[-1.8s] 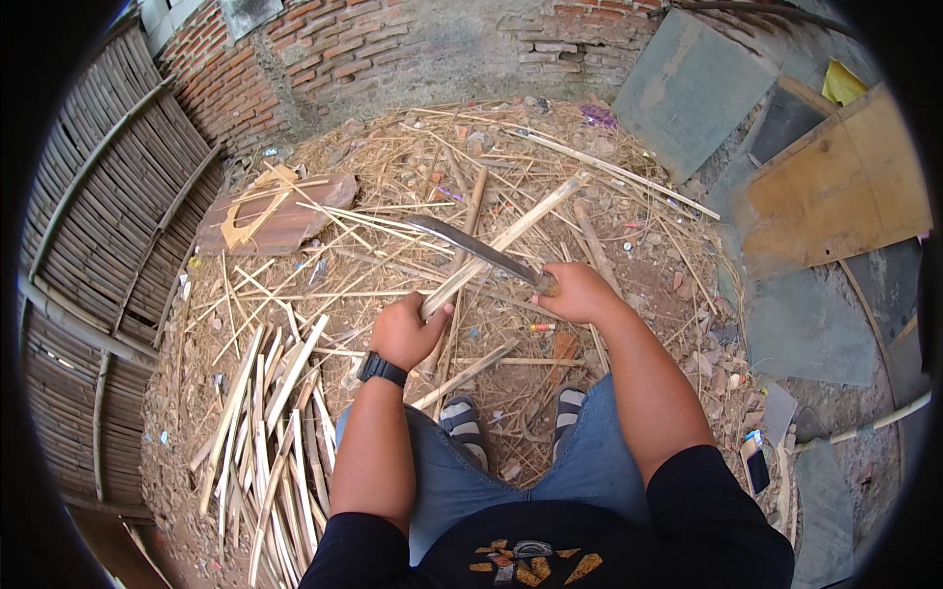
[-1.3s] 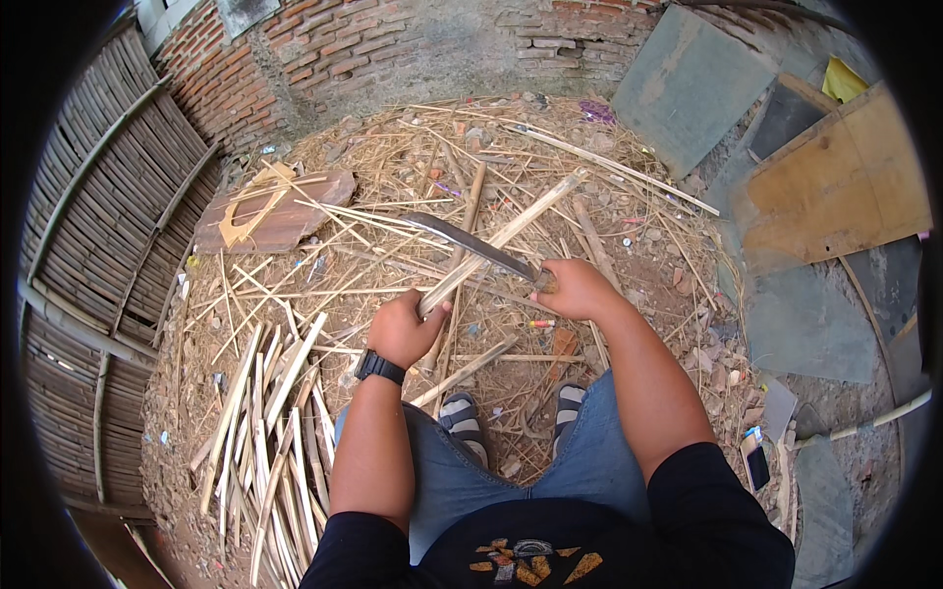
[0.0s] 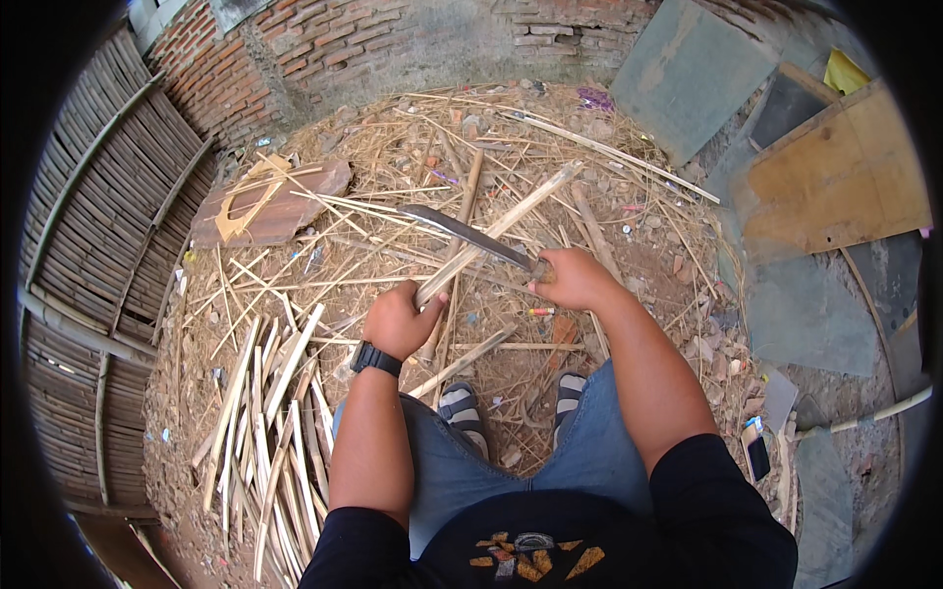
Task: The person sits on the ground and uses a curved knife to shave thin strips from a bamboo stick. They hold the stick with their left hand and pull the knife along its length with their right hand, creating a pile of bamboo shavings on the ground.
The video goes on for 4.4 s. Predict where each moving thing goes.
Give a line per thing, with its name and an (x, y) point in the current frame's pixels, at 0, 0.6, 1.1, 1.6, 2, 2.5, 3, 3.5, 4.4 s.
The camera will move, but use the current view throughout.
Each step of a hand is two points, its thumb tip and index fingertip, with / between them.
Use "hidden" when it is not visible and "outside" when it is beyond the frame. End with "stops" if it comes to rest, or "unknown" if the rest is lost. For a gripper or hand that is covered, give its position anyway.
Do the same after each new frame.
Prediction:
curved machete knife: (479, 239) (486, 232) (499, 209) (500, 203) (499, 204) (493, 213) (484, 230) (477, 234) (468, 249)
right hand: (533, 290)/(540, 262) (543, 282)/(544, 256) (547, 268)/(552, 245) (548, 267)/(555, 247) (547, 267)/(553, 243) (544, 270)/(551, 245) (541, 280)/(547, 252) (538, 282)/(542, 259) (528, 295)/(534, 266)

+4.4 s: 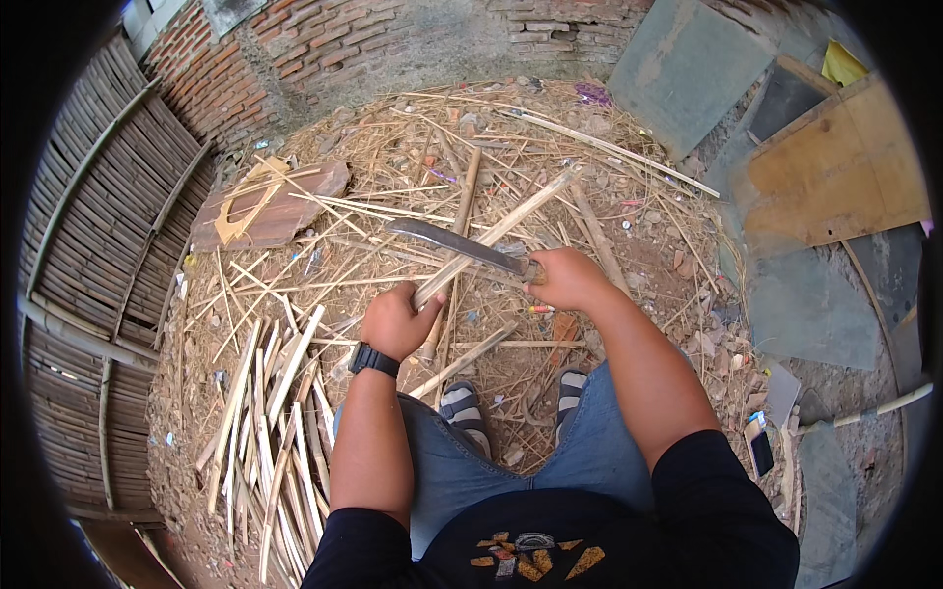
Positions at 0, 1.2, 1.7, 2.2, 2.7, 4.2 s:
curved machete knife: (467, 247) (463, 258) (463, 261) (462, 262) (465, 265) (483, 220)
pale split bamboo stick: (483, 243) (497, 258) (497, 261) (496, 262) (488, 265) (477, 231)
right hand: (527, 293)/(534, 263) (525, 299)/(527, 268) (525, 302)/(527, 277) (524, 302)/(526, 276) (525, 300)/(525, 273) (537, 271)/(542, 253)

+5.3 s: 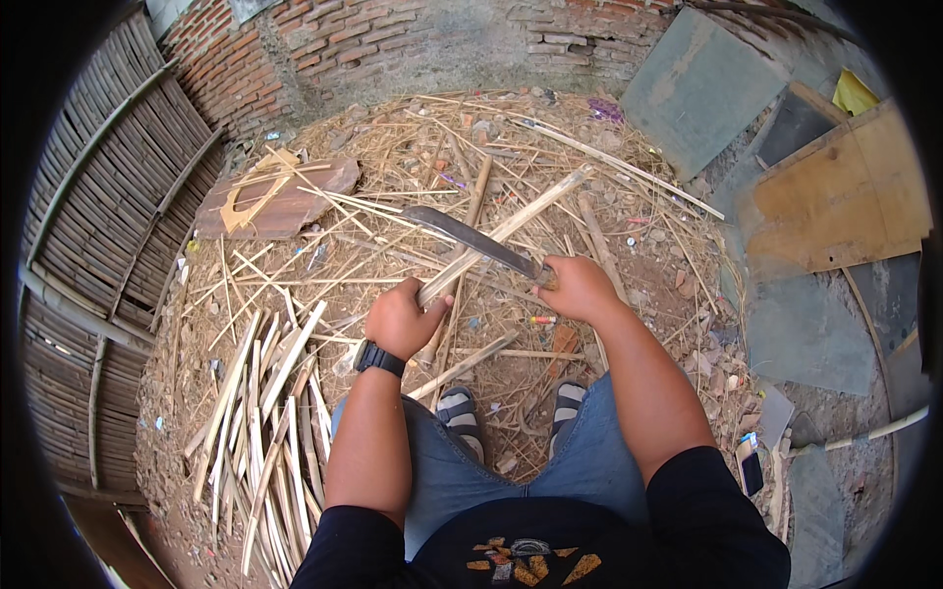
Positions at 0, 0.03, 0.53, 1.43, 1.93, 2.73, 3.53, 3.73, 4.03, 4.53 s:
curved machete knife: (480, 241) (481, 242) (478, 252) (472, 263) (470, 273) (475, 254) (485, 241) (493, 228) (480, 246) (482, 244)
pale split bamboo stick: (489, 241) (489, 242) (495, 255) (503, 270) (501, 282) (495, 253) (484, 236) (480, 234) (481, 235) (485, 243)
left hand: (449, 300)/(418, 303) (450, 300)/(418, 304) (454, 305)/(422, 311) (460, 311)/(427, 316) (463, 317)/(432, 316) (453, 300)/(423, 308) (444, 294)/(418, 297) stops
right hand: (539, 291)/(545, 271) (539, 291)/(545, 272) (533, 298)/(542, 276) (530, 306)/(534, 279) (528, 312)/(532, 289) (541, 294)/(549, 274) (542, 290)/(549, 268) (546, 287)/(553, 265) (541, 292)/(547, 267) (540, 294)/(546, 270)

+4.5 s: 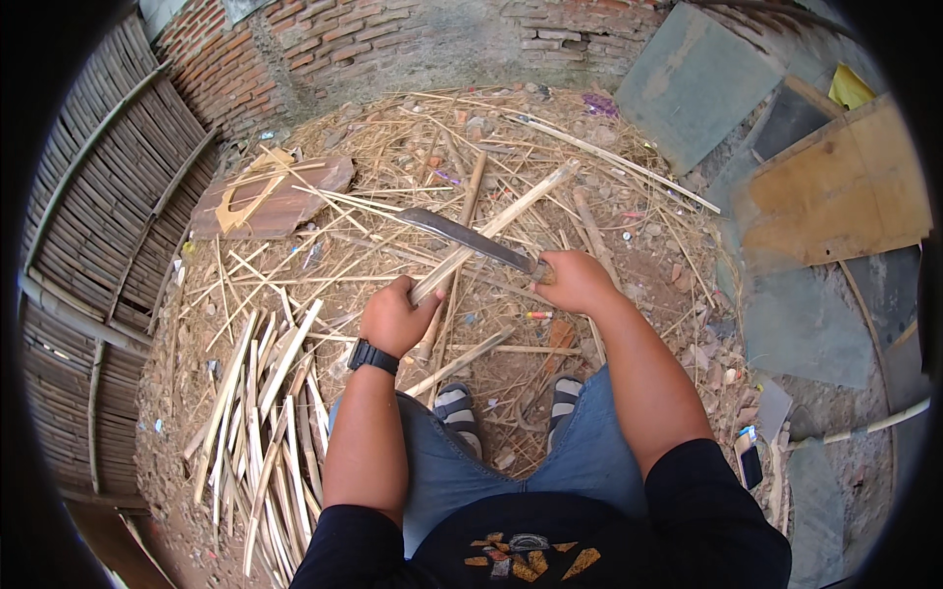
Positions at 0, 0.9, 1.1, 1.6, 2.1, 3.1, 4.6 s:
curved machete knife: (476, 240) (473, 252) (471, 252) (471, 252) (467, 262) (467, 262) (473, 243)
pale split bamboo stick: (479, 239) (479, 249) (478, 250) (479, 250) (494, 263) (494, 267) (482, 243)

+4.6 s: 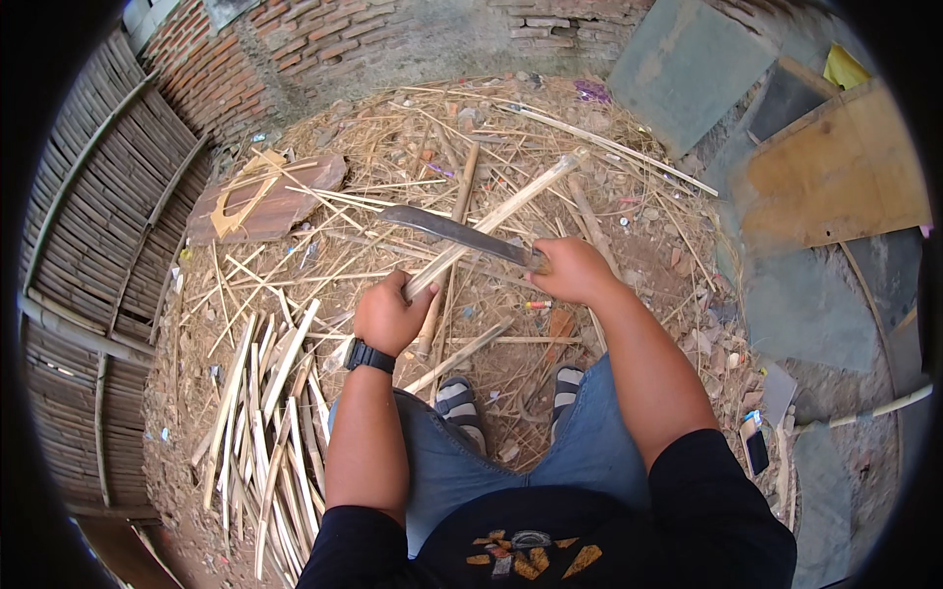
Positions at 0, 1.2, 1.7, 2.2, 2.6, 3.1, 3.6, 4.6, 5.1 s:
curved machete knife: (466, 236) (452, 265) (450, 268) (450, 275) (447, 278) (449, 288) (458, 253) (467, 233) (481, 218)
pale split bamboo stick: (474, 236) (493, 262) (492, 266) (487, 275) (482, 283) (471, 303) (481, 240) (472, 216) (473, 215)
left hand: (436, 287)/(410, 293) (454, 302)/(425, 303) (454, 304)/(425, 306) (455, 307)/(426, 306) (454, 312)/(426, 308) (459, 316)/(434, 306) (438, 290)/(411, 297) (430, 279)/(407, 282) (431, 280)/(408, 281)
right hand: (531, 278)/(534, 255) (520, 297)/(518, 277) (519, 301)/(518, 280) (517, 306)/(519, 284) (515, 310)/(515, 288) (515, 313)/(516, 292) (539, 282)/(540, 262) (530, 280)/(532, 259) (535, 274)/(537, 252)

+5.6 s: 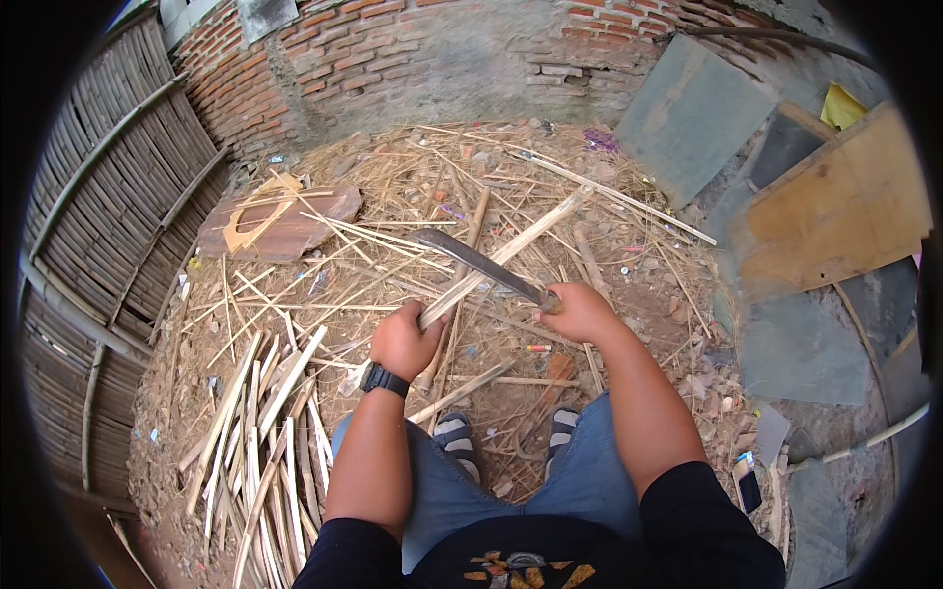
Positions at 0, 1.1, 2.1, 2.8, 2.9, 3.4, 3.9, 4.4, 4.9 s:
curved machete knife: (488, 267) (466, 296) (459, 307) (460, 308) (460, 308) (459, 312) (459, 317) (476, 299) (462, 294)
pale split bamboo stick: (491, 265) (490, 287) (506, 304) (506, 305) (507, 305) (505, 308) (496, 316) (501, 311) (483, 275)
left hand: (445, 318)/(421, 320) (452, 329)/(427, 328) (465, 339)/(440, 333) (465, 340)/(440, 334) (465, 340)/(440, 334) (465, 342)/(437, 337) (464, 345)/(438, 336) (463, 338)/(436, 335) (445, 323)/(421, 321)
right hand: (537, 318)/(541, 296) (528, 339)/(530, 316) (524, 345)/(520, 319) (525, 346)/(519, 319) (525, 346)/(519, 320) (522, 348)/(522, 325) (522, 350)/(524, 329) (533, 339)/(539, 320) (527, 330)/(538, 313)

